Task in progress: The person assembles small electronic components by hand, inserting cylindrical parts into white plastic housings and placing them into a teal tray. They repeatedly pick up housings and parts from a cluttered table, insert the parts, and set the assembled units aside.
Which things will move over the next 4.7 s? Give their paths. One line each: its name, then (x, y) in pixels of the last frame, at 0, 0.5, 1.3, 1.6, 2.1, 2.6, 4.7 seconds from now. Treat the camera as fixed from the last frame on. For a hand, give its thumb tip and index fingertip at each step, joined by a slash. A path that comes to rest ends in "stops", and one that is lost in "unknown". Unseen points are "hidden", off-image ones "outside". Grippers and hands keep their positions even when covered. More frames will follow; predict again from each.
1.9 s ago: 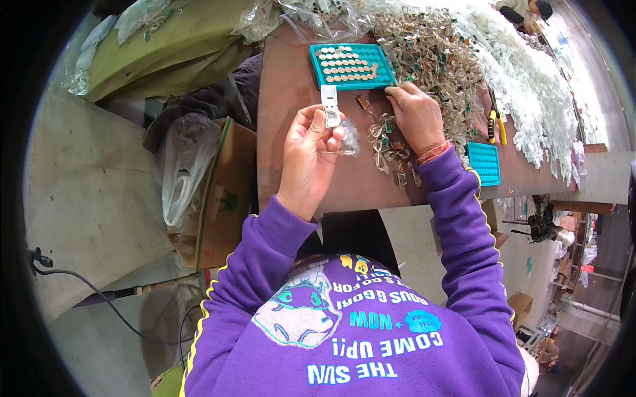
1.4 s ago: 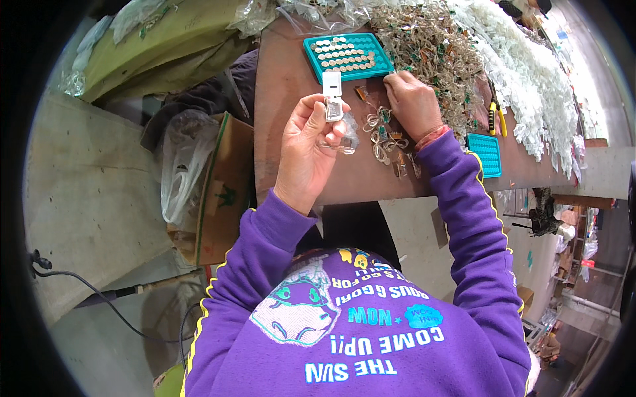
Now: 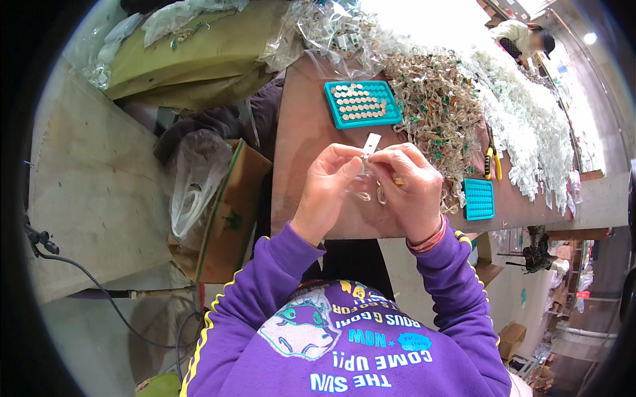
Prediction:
white plastic housing with wire: (368, 154) (373, 159) (347, 143) (346, 141) (371, 161) (361, 152) (374, 201)
left hand: (356, 158)/(360, 154) (360, 159)/(364, 155) (334, 146)/(339, 143) (333, 143)/(338, 139) (358, 161)/(363, 159) (347, 155)/(353, 151) (361, 191)/(377, 190)
right hand: (375, 168)/(375, 156) (387, 163)/(381, 151) (389, 97)/(385, 92) (388, 94)/(388, 89) (375, 168)/(376, 158) (370, 175)/(365, 152) (372, 212)/(378, 192)

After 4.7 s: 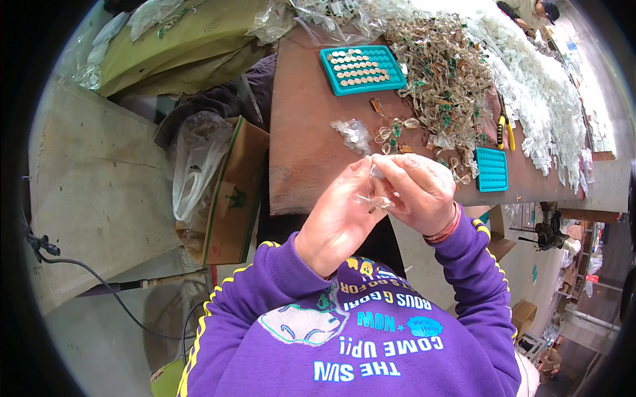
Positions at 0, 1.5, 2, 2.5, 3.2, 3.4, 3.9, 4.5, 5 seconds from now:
white plastic housing with wire: (378, 171) (347, 139) (326, 137) (315, 126) (328, 140) (344, 143) (354, 154) (346, 145) (341, 147)
left hand: (363, 160)/(380, 159) (336, 139)/(338, 131) (314, 140)/(319, 129) (318, 133)/(314, 121) (314, 139)/(321, 124) (324, 137)/(338, 128) (347, 147)/(350, 136) (333, 139)/(343, 132) (328, 141)/(338, 135)
right hand: (376, 183)/(381, 161) (384, 117)/(382, 110) (363, 137)/(365, 137) (345, 119)/(351, 116) (361, 135)/(353, 126) (366, 137)/(353, 118) (362, 157)/(347, 139) (364, 144)/(360, 137) (346, 159)/(350, 145)

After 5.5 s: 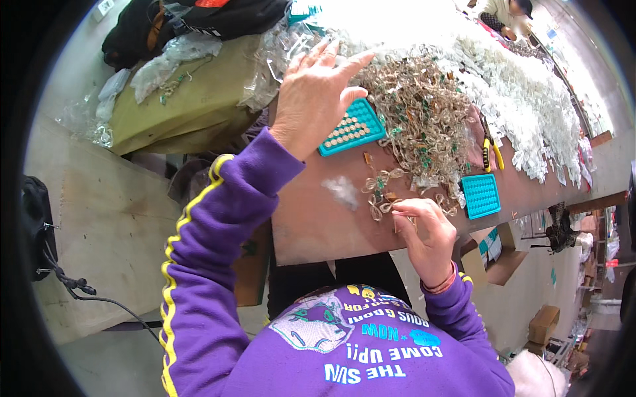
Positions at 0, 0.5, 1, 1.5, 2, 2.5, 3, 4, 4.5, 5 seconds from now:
white hinged plastic housing: hidden hidden hidden hidden (439, 198) (373, 225) (311, 219) (330, 203) (338, 206) (355, 223)
small circuit board with coiled wire: hidden hidden (379, 206) (379, 202) (379, 202) (379, 202) (372, 203) (371, 229) (366, 239) (358, 269)
left hand: (360, 89)/(372, 53) (356, 156)/(360, 154) (366, 205)/(366, 200) (344, 222)/(349, 203) (373, 237)/(380, 225) (374, 225)/(380, 217) (332, 213)/(333, 205) (341, 212)/(340, 195) (346, 220)/(333, 211) (354, 240)/(343, 229)
right hand: (399, 218)/(401, 208) (438, 217)/(439, 211) (425, 197)/(430, 191) (435, 189)/(436, 181) (450, 192)/(451, 191) (393, 234)/(396, 224) (377, 198)/(377, 192) (366, 205)/(361, 205) (356, 216)/(351, 217) (355, 230)/(357, 231)

